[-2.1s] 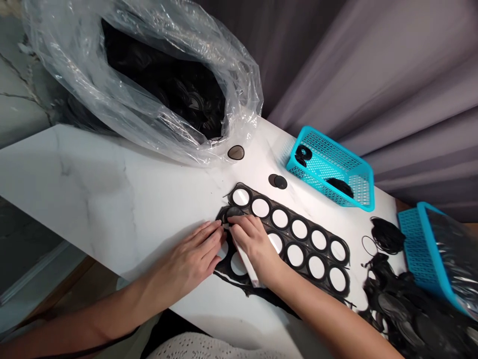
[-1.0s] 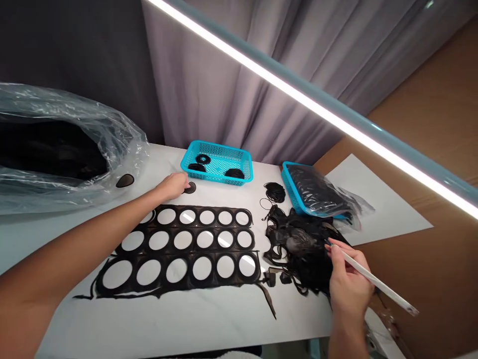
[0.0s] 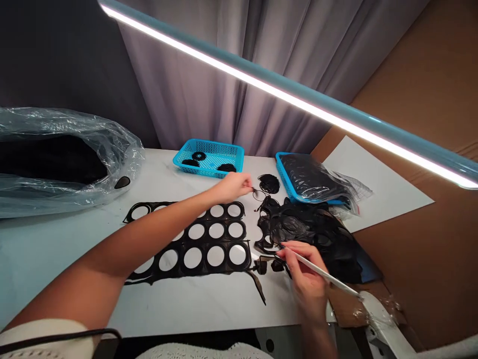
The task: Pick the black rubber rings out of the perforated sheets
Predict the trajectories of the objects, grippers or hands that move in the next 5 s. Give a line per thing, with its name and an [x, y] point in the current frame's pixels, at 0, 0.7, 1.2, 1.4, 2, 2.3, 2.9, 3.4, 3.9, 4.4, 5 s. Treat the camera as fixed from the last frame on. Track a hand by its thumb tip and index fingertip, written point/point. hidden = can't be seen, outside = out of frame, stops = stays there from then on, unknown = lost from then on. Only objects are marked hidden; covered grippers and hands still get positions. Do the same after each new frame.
flat metal tweezers: [320, 270] [256, 229] [254, 234] [244, 259] [251, 206] [250, 207] [242, 230] [266, 233] [262, 264] [261, 267] [283, 223]
perforated black rubber sheet: [187, 239] [187, 239] [177, 241] stops
bunch of thin black rubber rings: hidden hidden hidden hidden [234, 211] [233, 212] [234, 212] [239, 232] [238, 254] [238, 253] [257, 215]
left hand: [250, 193]/[251, 189] [223, 257]/[233, 240] [225, 258]/[234, 242] [224, 260]/[233, 242] [230, 250]/[234, 229] [230, 251]/[234, 228] [230, 251]/[234, 228] [225, 282]/[236, 259] [223, 293]/[237, 269] [223, 293]/[236, 270] [217, 298]/[232, 273]
right hand: [287, 251]/[284, 253] [238, 232]/[241, 238] [237, 235]/[239, 240] [237, 238]/[233, 242] [236, 211]/[237, 215] [234, 213]/[236, 217] [236, 219]/[233, 220] [250, 234]/[254, 242] [241, 262]/[241, 268] [242, 264]/[242, 271] [262, 216]/[261, 221]

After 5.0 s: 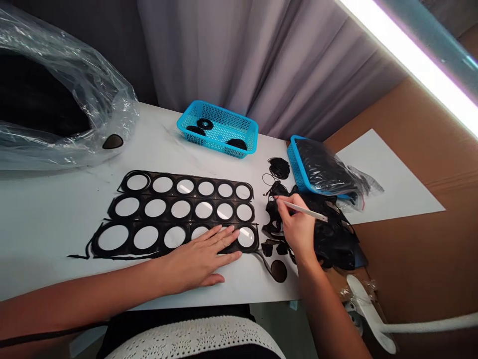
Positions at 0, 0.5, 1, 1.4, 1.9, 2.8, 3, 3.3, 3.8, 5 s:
flat metal tweezers: [301, 209] [263, 219] [263, 246] [251, 233] [258, 224] [249, 247] [241, 273] [276, 198] [247, 213] [243, 190]
bunch of thin black rubber rings: [272, 198] [226, 227] [224, 230] [220, 233] [228, 235] [227, 236] [225, 236] [255, 197] [224, 210] [224, 191]
left hand: [224, 275]/[241, 253] [226, 233]/[230, 210] [226, 235]/[230, 215] [216, 227]/[224, 204] [210, 235]/[223, 228] [201, 270]/[220, 253] [202, 271]/[219, 254] [201, 273]/[218, 253] [211, 246]/[222, 224] [216, 225]/[221, 201]
right hand: [278, 200]/[275, 204] [233, 226]/[238, 233] [233, 234]/[228, 237] [237, 235]/[244, 240] [241, 227]/[250, 234] [227, 249]/[231, 256] [225, 255]/[221, 261] [257, 196]/[256, 201] [226, 217]/[228, 223] [226, 194]/[229, 199]

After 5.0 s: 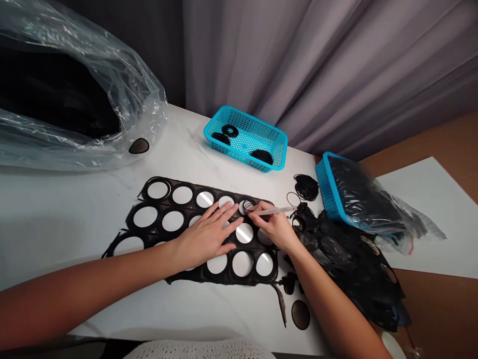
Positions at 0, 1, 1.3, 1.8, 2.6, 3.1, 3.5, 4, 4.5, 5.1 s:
flat metal tweezers: [270, 211] [280, 189] [284, 175] [269, 182] [247, 204] [244, 216] [290, 182] [246, 230] [242, 249] [246, 238]
bunch of thin black rubber rings: [248, 208] [266, 186] [263, 179] [242, 186] [223, 204] [224, 205] [260, 184] [219, 232] stops
left hand: [235, 245]/[243, 219] [236, 245]/[243, 221] [223, 243]/[231, 216] [220, 243]/[223, 216] [219, 244]/[222, 216] [219, 244]/[223, 217] [217, 245]/[220, 218] [205, 273]/[217, 247] stops
right hand: [250, 214]/[252, 219] [272, 190]/[269, 196] [274, 176]/[274, 181] [247, 183]/[258, 186] [226, 210]/[232, 216] [225, 216]/[225, 221] [265, 180]/[268, 188] [223, 238]/[230, 246] [223, 244]/[224, 252] [222, 242]/[228, 250]

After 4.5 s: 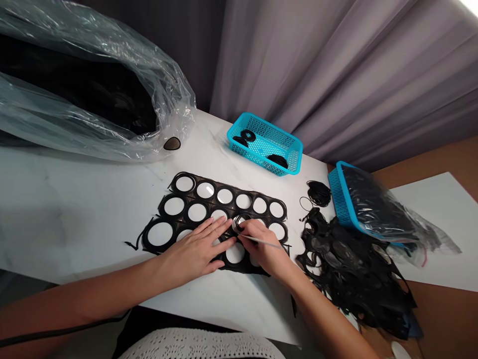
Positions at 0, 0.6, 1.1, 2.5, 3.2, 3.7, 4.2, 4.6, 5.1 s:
flat metal tweezers: [260, 240] [264, 231] [264, 231] [275, 249] [271, 252] [267, 260] [263, 270] [305, 223] [243, 257]
bunch of thin black rubber rings: [239, 223] [240, 224] [240, 223] [241, 253] [245, 253] [240, 254] [239, 252] [287, 208] [213, 253]
left hand: [223, 260]/[236, 239] [222, 261]/[236, 239] [223, 260]/[237, 240] [226, 284]/[237, 254] [241, 251]/[246, 225] [221, 282]/[233, 266] [217, 288]/[233, 270] [215, 290]/[232, 272] [201, 292]/[210, 271]
right hand: [242, 235]/[243, 242] [242, 233]/[246, 241] [242, 232]/[245, 239] [248, 257]/[252, 261] [258, 260]/[261, 260] [243, 260]/[250, 270] [240, 269]/[241, 277] [282, 218]/[282, 226] [216, 262]/[224, 269]

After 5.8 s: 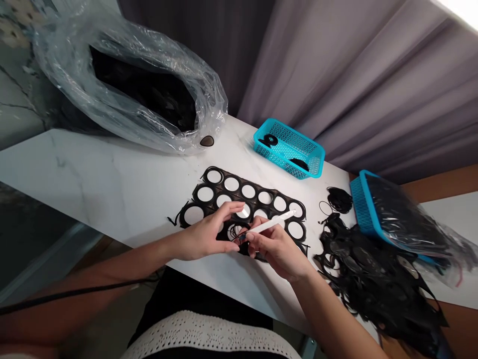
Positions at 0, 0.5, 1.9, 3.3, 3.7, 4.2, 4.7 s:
flat metal tweezers: [269, 223] [270, 232] [245, 227] [277, 176] [261, 182] [227, 195] [212, 218]
bunch of thin black rubber rings: [237, 235] [217, 224] hidden hidden hidden hidden [151, 236]
small bunch of thin black rubber rings: hidden hidden [219, 229] hidden [234, 187] [203, 208] [189, 221]
left hand: [237, 246]/[244, 208] [219, 217]/[230, 211] [204, 250]/[213, 238] [194, 249]/[209, 243] [184, 226]/[195, 217] [162, 228]/[180, 219] [175, 242]/[187, 229]
right hand: [248, 234]/[256, 237] [245, 234]/[249, 242] [222, 235]/[222, 237] [249, 181]/[253, 187] [241, 185]/[249, 188] [209, 204]/[219, 207] [194, 223]/[193, 225]

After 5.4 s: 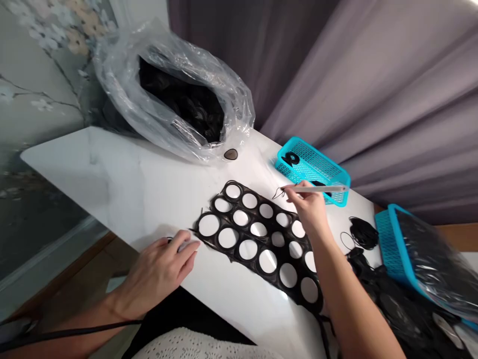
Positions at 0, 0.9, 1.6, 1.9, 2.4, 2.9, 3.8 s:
flat metal tweezers: [314, 188] [306, 214] [285, 236] [276, 256] [314, 201] [292, 212] [305, 183]
bunch of thin black rubber rings: [172, 241] hidden hidden [210, 233] hidden hidden hidden
small bunch of thin black rubber rings: [279, 193] [273, 211] [264, 227] [263, 229] [290, 198] [269, 206] [298, 176]
left hand: [192, 250]/[202, 243] [244, 245]/[249, 233] [243, 247]/[251, 235] [242, 249]/[251, 237] [251, 240]/[256, 231] [255, 234]/[257, 217] [252, 233]/[258, 218]
right hand: [286, 187]/[290, 194] [284, 215]/[288, 221] [264, 233]/[266, 241] [262, 241]/[259, 248] [289, 198]/[292, 204] [272, 212]/[276, 219] [300, 180]/[295, 183]

